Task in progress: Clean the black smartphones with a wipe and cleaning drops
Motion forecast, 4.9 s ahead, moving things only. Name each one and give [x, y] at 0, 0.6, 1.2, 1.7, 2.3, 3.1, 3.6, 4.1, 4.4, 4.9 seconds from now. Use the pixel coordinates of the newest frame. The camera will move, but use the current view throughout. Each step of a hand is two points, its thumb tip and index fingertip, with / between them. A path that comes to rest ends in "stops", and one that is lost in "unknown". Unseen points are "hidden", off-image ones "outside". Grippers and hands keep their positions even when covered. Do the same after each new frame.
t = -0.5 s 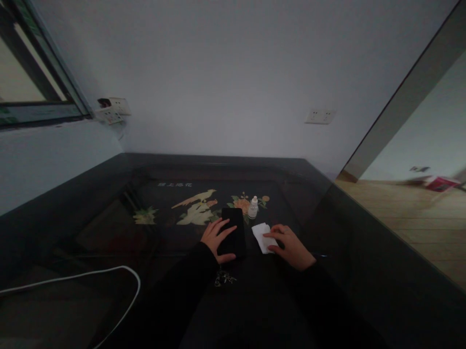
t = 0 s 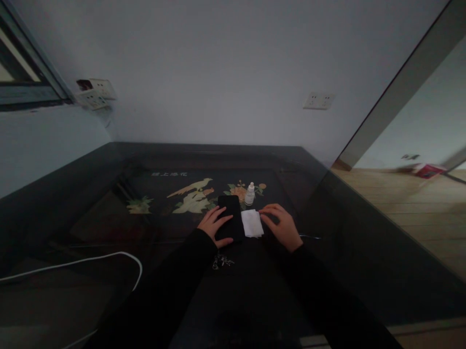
left hand: [230, 239]/[231, 216] [230, 240]/[228, 207] [227, 224]/[226, 206] [182, 196]/[183, 202] [189, 198]/[190, 203] [229, 245]/[216, 209] stops
right hand: [262, 216]/[259, 212] [252, 202]/[252, 195] [249, 204]/[251, 196] [289, 191]/[285, 192] [285, 194]/[283, 194] [245, 220]/[240, 211] stops

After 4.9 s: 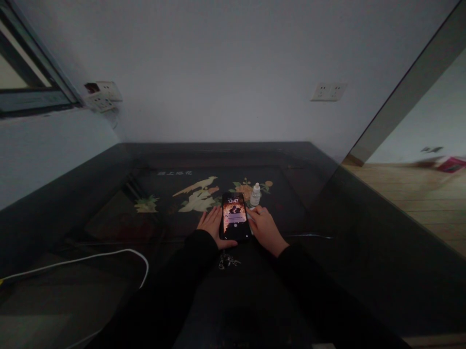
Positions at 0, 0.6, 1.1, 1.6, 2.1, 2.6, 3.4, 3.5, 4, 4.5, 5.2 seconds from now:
black smartphone: [235, 215] [235, 215] [235, 215] [235, 216] [229, 213] [233, 212] [255, 220] [255, 221] [254, 224] [255, 223] [260, 225]
black phone case: [235, 215] [235, 215] [235, 215] [235, 216] [229, 213] [233, 212] [255, 220] [255, 221] [254, 224] [255, 223] [260, 225]
right hand: [251, 219]/[244, 209] [251, 219]/[245, 210] [251, 217]/[244, 211] [251, 222]/[247, 223] [251, 219]/[245, 216] [256, 217]/[250, 211] [278, 205]/[275, 204] [279, 205]/[275, 205] [279, 204]/[274, 206] [280, 204]/[274, 204] [282, 202]/[278, 206]

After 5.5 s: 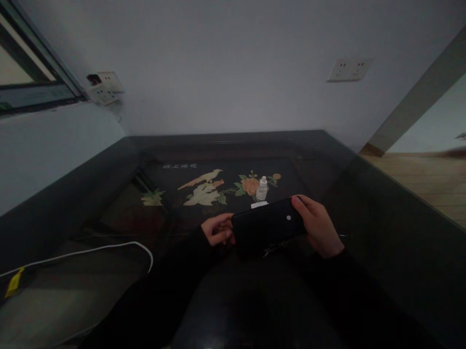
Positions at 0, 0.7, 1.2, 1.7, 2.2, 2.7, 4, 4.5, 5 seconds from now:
black smartphone: [268, 223] [265, 229] [266, 230] [266, 231] [265, 233] [255, 223] [228, 214] hidden hidden
black phone case: [268, 223] [265, 227] [266, 227] [264, 224] [260, 221] [255, 245] [245, 242] [244, 221] [239, 218]
left hand: [234, 235]/[241, 220] [233, 233]/[237, 225] [233, 235]/[239, 225] [233, 238]/[238, 228] [234, 237]/[237, 229] [228, 249]/[227, 199] [200, 218]/[211, 192] unknown
right hand: [290, 199]/[288, 206] [285, 204]/[281, 210] [286, 205]/[284, 213] [285, 205]/[286, 215] [285, 206]/[289, 216] [280, 204]/[273, 213] [259, 225]/[256, 215] [248, 238]/[257, 219] [246, 241]/[243, 229]

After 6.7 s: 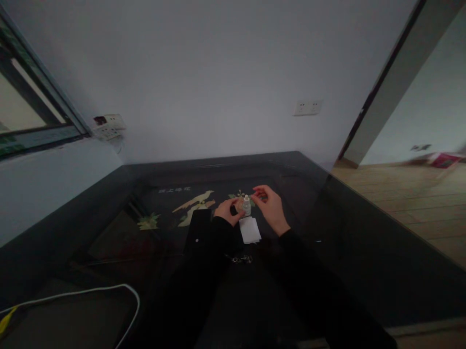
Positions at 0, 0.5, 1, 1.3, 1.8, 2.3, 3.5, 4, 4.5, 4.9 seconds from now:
small white bottle cap: [247, 198] [243, 198] [244, 198] [245, 197] [244, 198] [248, 188] [245, 191] [243, 196] stops
left hand: [242, 213]/[236, 201] [247, 210]/[243, 204] [247, 210]/[243, 204] [247, 210]/[244, 204] [247, 210]/[244, 205] [247, 211]/[244, 206] [247, 210]/[244, 206] [247, 210]/[244, 204] [247, 210]/[245, 204] [248, 210]/[243, 208]
right hand: [250, 199]/[252, 194] [243, 201]/[242, 199] [244, 201]/[243, 199] [244, 198]/[243, 199] [243, 197]/[242, 199] [250, 186]/[249, 186] [246, 191]/[244, 191] [245, 199]/[243, 199] [245, 200]/[243, 199] [241, 200]/[246, 195]

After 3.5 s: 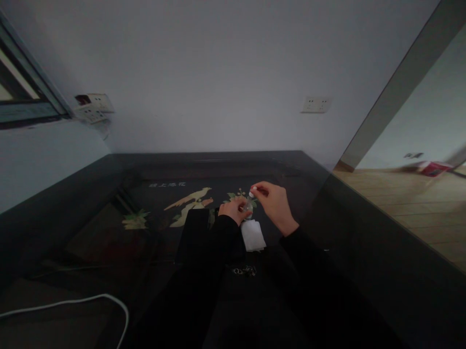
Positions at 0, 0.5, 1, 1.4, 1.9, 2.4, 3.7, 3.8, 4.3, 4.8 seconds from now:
white wipe: [253, 236] [253, 236] [253, 236] [253, 236] [253, 236] [252, 235] [248, 240] [243, 235] [244, 234] [248, 239]
left hand: [250, 213]/[246, 207] [250, 213]/[247, 206] [250, 213]/[247, 205] [251, 213]/[245, 210] [251, 213]/[247, 207] [228, 213]/[223, 210] [247, 243]/[244, 225] [242, 237]/[239, 222] [232, 227]/[231, 216] [235, 232]/[229, 230]
right hand: [252, 192]/[249, 192] [249, 200]/[246, 200] [249, 202]/[246, 201] [245, 202]/[249, 196] [247, 201]/[254, 198] [250, 237]/[261, 231] [250, 235]/[252, 220] [248, 233]/[254, 217] [245, 235]/[247, 231] [241, 240]/[241, 231]

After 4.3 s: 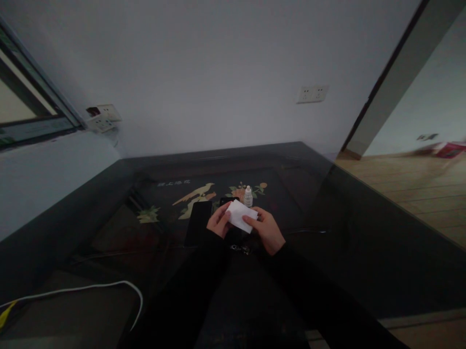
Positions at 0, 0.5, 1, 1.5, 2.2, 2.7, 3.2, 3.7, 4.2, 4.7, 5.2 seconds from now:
black phone case: [228, 205] [228, 205] [228, 205] [225, 215] [232, 226] [233, 224] [234, 227] [229, 224] [223, 222] [221, 221] [219, 219]
white wipe: [242, 216] [245, 220] [251, 217] [249, 217] [239, 207] [235, 204] [232, 207] [230, 221] [227, 223] [228, 236] [228, 236]
left hand: [232, 212]/[232, 204] [235, 216]/[230, 216] [221, 215]/[219, 206] [214, 210]/[214, 204] [224, 216]/[245, 218] [223, 216]/[243, 213] [224, 218]/[235, 212] [220, 215]/[238, 212] [218, 215]/[234, 213] stops
right hand: [243, 217]/[246, 215] [239, 222]/[240, 215] [243, 218]/[244, 214] [243, 217]/[243, 215] [233, 206]/[233, 205] [229, 205]/[230, 205] [227, 206]/[227, 206] [225, 220]/[225, 220] [222, 221]/[222, 221] [223, 233]/[222, 235] [221, 239]/[222, 232]

